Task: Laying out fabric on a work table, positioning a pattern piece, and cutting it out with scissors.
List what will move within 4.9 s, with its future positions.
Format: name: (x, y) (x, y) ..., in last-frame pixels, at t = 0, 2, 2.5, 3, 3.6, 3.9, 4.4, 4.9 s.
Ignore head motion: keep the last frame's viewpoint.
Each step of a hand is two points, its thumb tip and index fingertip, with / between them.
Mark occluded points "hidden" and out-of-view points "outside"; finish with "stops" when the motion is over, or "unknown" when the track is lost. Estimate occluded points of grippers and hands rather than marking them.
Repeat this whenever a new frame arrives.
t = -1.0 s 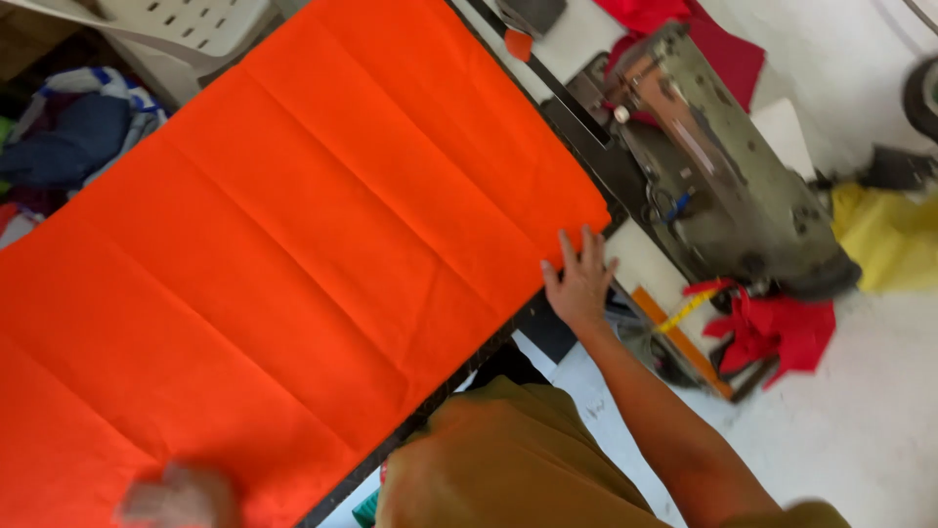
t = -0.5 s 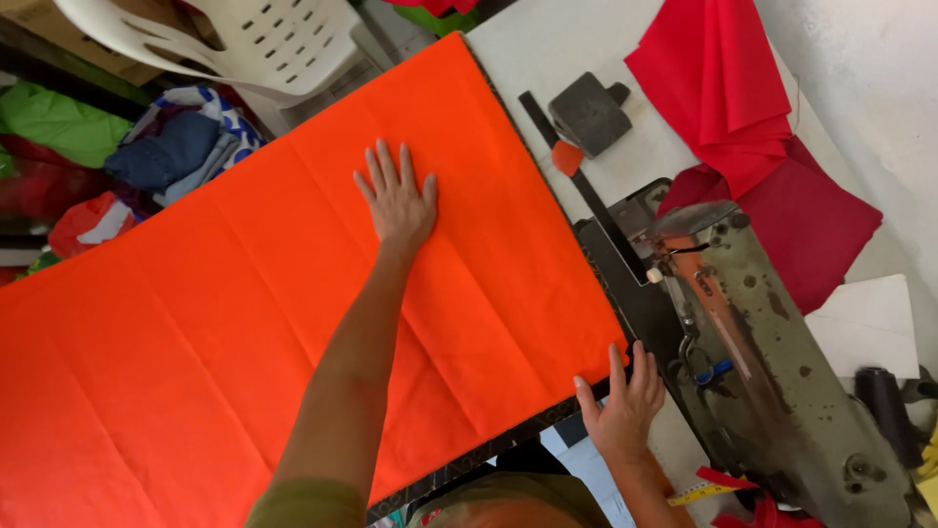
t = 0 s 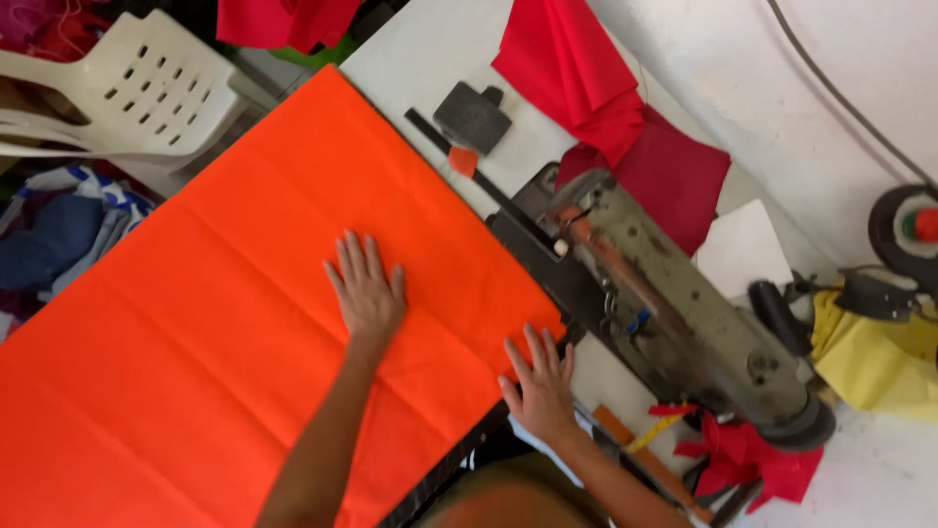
dark red trouser pattern piece: (589, 66) (589, 66) (589, 66) outside (317, 314) (335, 454) (271, 518) (312, 458)
right hand: (501, 378)/(506, 340) (634, 372)/(625, 356) (615, 100)/(624, 70) (653, 15)/(660, 33) (461, 229)/(434, 178) (412, 396)/(413, 373) outside/(306, 484) (343, 464)/(342, 467)

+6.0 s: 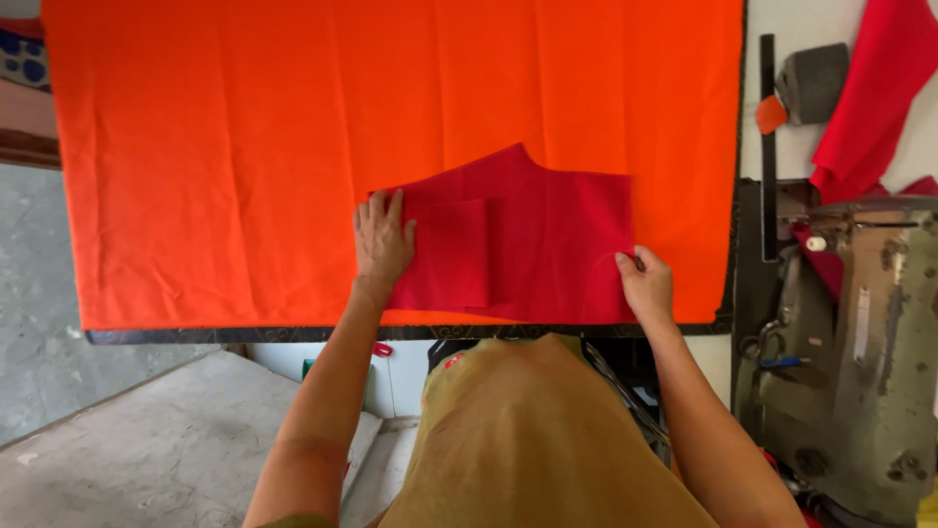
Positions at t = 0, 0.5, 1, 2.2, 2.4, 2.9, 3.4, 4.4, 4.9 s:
dark red trouser pattern piece: (501, 242) (501, 243) (452, 251) (432, 221) (438, 238) (434, 245) (430, 241) (430, 241) (460, 211)
left hand: (412, 222)/(400, 193) (408, 249)/(394, 230) (223, 250)/(207, 251) (160, 224)/(172, 217) (190, 251)/(189, 267) (193, 249)/(186, 261) (350, 239)/(338, 212) (678, 180)/(689, 137) (673, 176)/(668, 165)
right hand: (616, 257)/(624, 249) (620, 257)/(625, 252) (667, 246)/(678, 244) (713, 209)/(711, 216) (688, 231)/(691, 239) (685, 234)/(692, 240) (537, 243)/(543, 217) (713, 294)/(746, 283) (705, 296)/(715, 303)

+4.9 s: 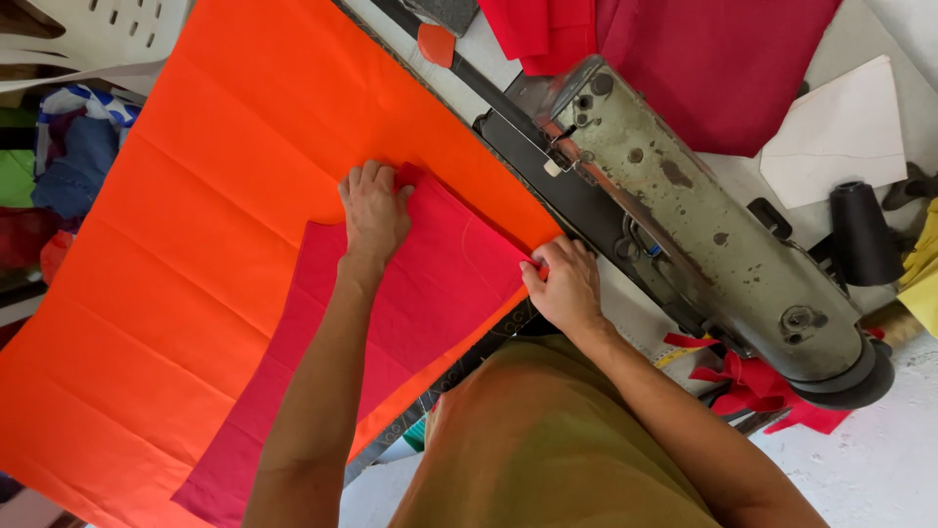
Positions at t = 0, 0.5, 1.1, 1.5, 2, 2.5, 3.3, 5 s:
orange fabric sheet: (242, 264) (242, 264) (242, 264) (269, 242) (262, 247) (259, 259) stops
dark red trouser pattern piece: (330, 323) (332, 318) (349, 320) (349, 320) (349, 320) (349, 320) (336, 328) (367, 319)
left hand: (409, 189)/(396, 184) (420, 180)/(399, 178) (502, 248)/(487, 221) (504, 248)/(488, 220) (503, 249)/(487, 221) (499, 251)/(486, 222) (403, 195)/(385, 195) (221, 510)/(192, 508)
right hand: (524, 267)/(538, 265) (533, 262)/(546, 259) (552, 253)/(559, 253) (543, 244)/(533, 239) (544, 252)/(519, 243) (560, 257)/(563, 244) (535, 255)/(545, 251) (433, 285)/(423, 260)

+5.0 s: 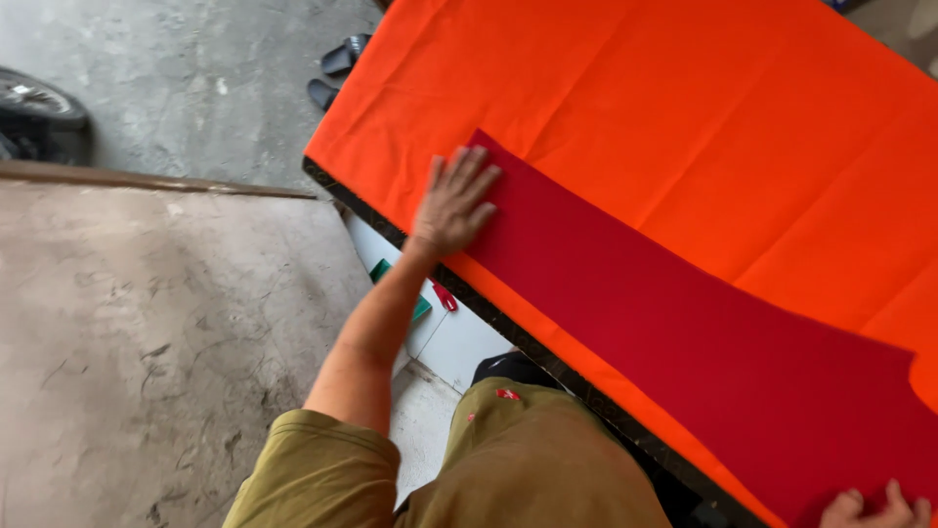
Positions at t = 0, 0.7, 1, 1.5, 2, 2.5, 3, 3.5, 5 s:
orange fabric sheet: (696, 176) (670, 206) (664, 186) stops
dark red trouser pattern piece: (696, 337) (633, 311) (634, 294) stops
rectangular metal weight: hidden hidden outside outside outside outside outside outside (853, 403)
angular metal weight: hidden hidden hidden hidden hidden hidden hidden outside (824, 427)
left hand: (493, 205)/(496, 167) (421, 131)/(402, 94) (418, 120)/(399, 76) (730, 386)/(755, 353) (817, 502)/(842, 496) outside outside (600, 467)/(603, 441) (624, 373)/(645, 353)
right hand: (856, 487)/(897, 486) (801, 458)/(855, 459) (775, 429)/(836, 432) (811, 518)/(868, 527) outside outside outside outside (849, 424)/(892, 376)

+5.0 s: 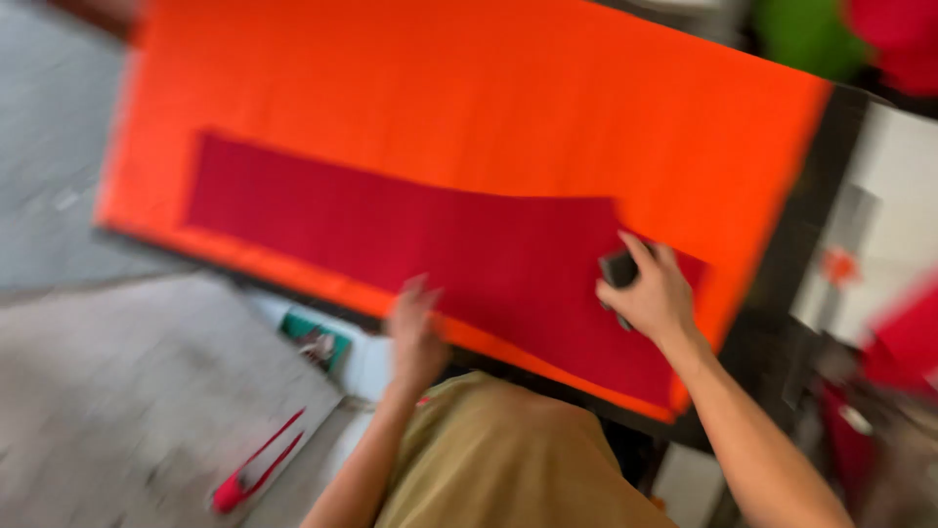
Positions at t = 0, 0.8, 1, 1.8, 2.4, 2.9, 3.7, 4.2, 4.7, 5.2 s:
rectangular metal weight: (620, 270) (308, 219) (291, 197) (298, 215) stops
angular metal weight: (621, 301) (585, 297) stops
metal tailor's scissors: (770, 464) (770, 464) (770, 464) (770, 464) (770, 464) (762, 480) (670, 453) (672, 451) (675, 450) (677, 432)
left hand: (429, 317)/(438, 292) (208, 203)/(190, 176) (228, 189)/(206, 164) (300, 240)/(294, 220) (522, 351)/(536, 336) (605, 361)/(629, 354) (672, 394)/(683, 351) stops
right hand: (605, 286)/(622, 235) (282, 246)/(263, 191) (283, 235)/(266, 174) (716, 401)/(724, 391) (745, 479)/(783, 477) (737, 485)/(730, 482) (647, 483)/(649, 465) (648, 482)/(652, 469) (647, 483)/(649, 480) (655, 459)/(653, 451)

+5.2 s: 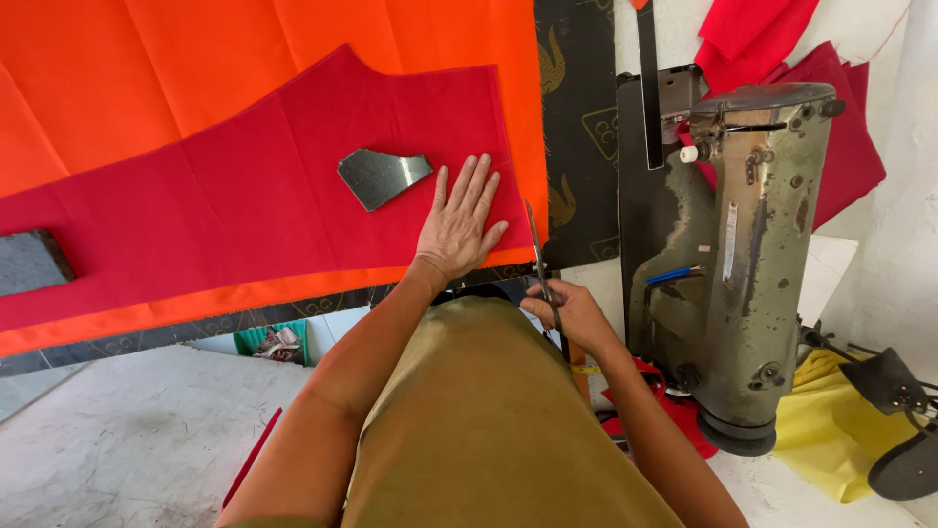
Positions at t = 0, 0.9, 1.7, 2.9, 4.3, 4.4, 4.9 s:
metal tailor's scissors: (539, 264) (533, 244) (519, 197) (506, 156) (581, 45) (573, 49) (573, 46)
left hand: (509, 223)/(500, 173) (484, 141)/(474, 91) (475, 119)/(476, 80) (474, 117)/(473, 77) (517, 145)/(510, 102) stops
right hand: (523, 304)/(528, 295) (514, 278)/(534, 289) (489, 230)/(512, 240) (469, 188)/(495, 205) (598, 86)/(603, 69) (590, 85)/(594, 65) (607, 79)/(613, 59)

